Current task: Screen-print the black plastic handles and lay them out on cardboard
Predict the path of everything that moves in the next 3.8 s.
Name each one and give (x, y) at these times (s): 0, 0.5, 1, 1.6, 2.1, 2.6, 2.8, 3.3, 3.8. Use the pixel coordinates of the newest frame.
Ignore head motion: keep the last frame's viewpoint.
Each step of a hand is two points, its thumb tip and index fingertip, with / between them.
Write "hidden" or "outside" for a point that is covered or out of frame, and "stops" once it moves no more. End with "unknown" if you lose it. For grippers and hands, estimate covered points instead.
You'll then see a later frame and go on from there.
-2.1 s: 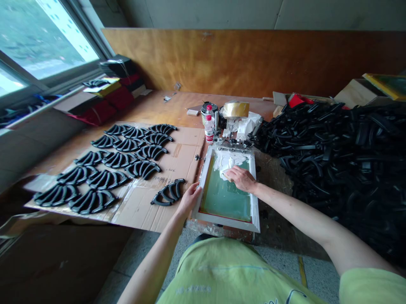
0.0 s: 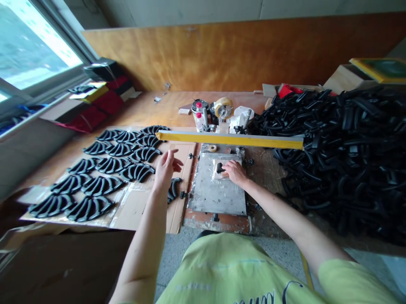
screen-printing frame with green mesh: (230, 140) (223, 181) (223, 181) (224, 183) (235, 143) (248, 133) stops
small ink-covered squeegee: hidden (223, 140) (219, 167) (217, 152) (224, 130) stops
nested bunch of black handles: (173, 189) (173, 189) (173, 189) (173, 189) (173, 189) (173, 189) (173, 189) (139, 202) (141, 198)
black plastic handle: (223, 168) hidden hidden hidden (226, 168) (202, 184) (173, 207) (146, 213) hidden
left hand: (171, 152)/(178, 153) (189, 179)/(192, 175) (195, 186)/(194, 181) (193, 185)/(192, 180) (178, 139)/(187, 141) (197, 187)/(205, 191) (164, 205)/(174, 209) (144, 214)/(152, 221) (162, 201)/(158, 199)
right hand: (224, 170)/(222, 170) (245, 149)/(244, 142) (225, 167)/(223, 169) (220, 157)/(216, 151) (243, 154)/(245, 152) (208, 187)/(208, 186) (175, 207)/(174, 203) (163, 202)/(165, 199) (162, 199)/(163, 199)

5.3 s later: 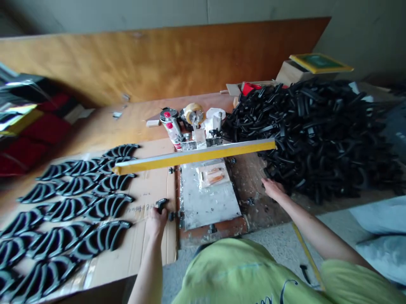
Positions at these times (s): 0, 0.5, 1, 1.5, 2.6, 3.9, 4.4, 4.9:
screen-printing frame with green mesh: (200, 156) (200, 156) (200, 156) (208, 185) (207, 192) (203, 155) (203, 155) (210, 187)
small ink-covered squeegee: (200, 137) (200, 137) (200, 137) (200, 137) (199, 179) (197, 143) stops
black plastic handle: (161, 206) (166, 219) (164, 222) stops
black plastic handle: hidden (218, 170) (207, 174) hidden hidden hidden (157, 230) (157, 230)
left hand: (165, 208)/(162, 211) (164, 221)/(157, 224) (154, 178)/(154, 175) (165, 184)/(176, 181) (183, 197)/(181, 191) unknown
right hand: (266, 187)/(261, 182) (220, 165)/(222, 167) (204, 181)/(201, 169) (232, 158)/(227, 155) (211, 175)/(207, 178) (260, 172)/(259, 168) (219, 173)/(213, 172) (231, 150)/(226, 148)

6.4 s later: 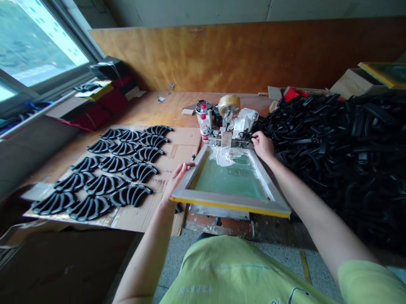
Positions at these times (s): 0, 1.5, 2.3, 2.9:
screen-printing frame with green mesh: (227, 177) (226, 147) (227, 181) (225, 185)
small ink-covered squeegee: (226, 139) (226, 139) (226, 139) (223, 174)
left hand: (188, 165)/(194, 165) (170, 209)/(168, 220) (190, 171)/(196, 171) (199, 186)/(197, 180)
right hand: (253, 141)/(251, 138) (246, 174)/(242, 170) (256, 158)/(252, 154) (230, 172)/(228, 173)

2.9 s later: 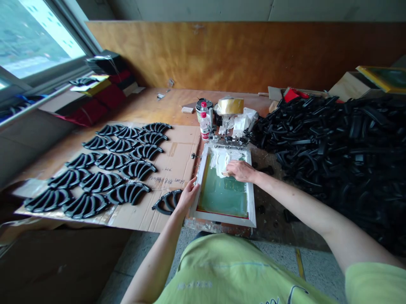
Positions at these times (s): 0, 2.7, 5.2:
screen-printing frame with green mesh: (225, 183) (227, 177) (249, 140)
small ink-covered squeegee: (225, 172) (226, 137) (226, 137)
left hand: (199, 184)/(197, 178) (187, 160)/(198, 162) (152, 220)/(166, 223)
right hand: (230, 170)/(228, 172) (255, 155)/(250, 156) (295, 214)/(290, 210)

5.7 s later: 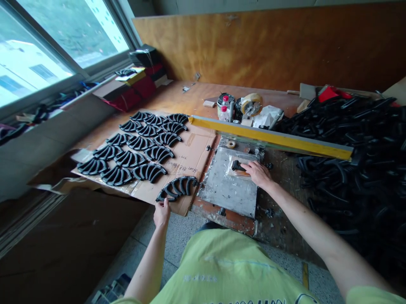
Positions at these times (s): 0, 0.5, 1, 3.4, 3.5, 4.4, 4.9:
screen-printing frame with green mesh: (263, 138) (263, 138) (263, 138) (241, 173) (237, 178) stops
small ink-covered squeegee: (243, 131) (243, 131) (243, 131) (243, 131) (243, 131) (236, 166) (237, 160)
nested bunch of black handles: (178, 187) (178, 186) (175, 185) (202, 122) stops
left hand: (168, 198)/(168, 203) (175, 197)/(171, 193) (178, 189)/(175, 191) (204, 150)/(212, 154) (210, 164)/(211, 161) (212, 171)/(211, 167) (212, 170)/(212, 166)
right hand: (248, 170)/(240, 165) (211, 177)/(207, 174) (183, 191)/(186, 190) (269, 167)/(264, 164) (273, 157)/(269, 151) (240, 169)/(238, 171) (238, 163)/(234, 159)

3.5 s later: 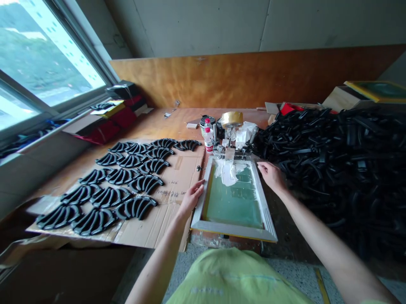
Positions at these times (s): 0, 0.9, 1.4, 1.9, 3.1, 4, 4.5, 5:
screen-printing frame with green mesh: (233, 194) (229, 194) (231, 194) (246, 154) stops
small ink-covered squeegee: (230, 154) (229, 182) (229, 176) (234, 144) stops
black plastic handle: (235, 181) (235, 181) (235, 181) (235, 181) (235, 181) (191, 195) stops
black plastic handle: hidden hidden hidden hidden hidden (303, 173) (263, 182) (233, 181)
left hand: (204, 185)/(205, 181) (207, 191)/(205, 187) (207, 191)/(205, 186) (195, 150)/(204, 151) unknown
right hand: (259, 167)/(255, 162) (234, 184)/(232, 186) (231, 179)/(226, 176) (255, 167)/(253, 165) (286, 194)/(281, 188) (305, 178)/(305, 167) (269, 183)/(266, 180) (237, 181)/(232, 175)

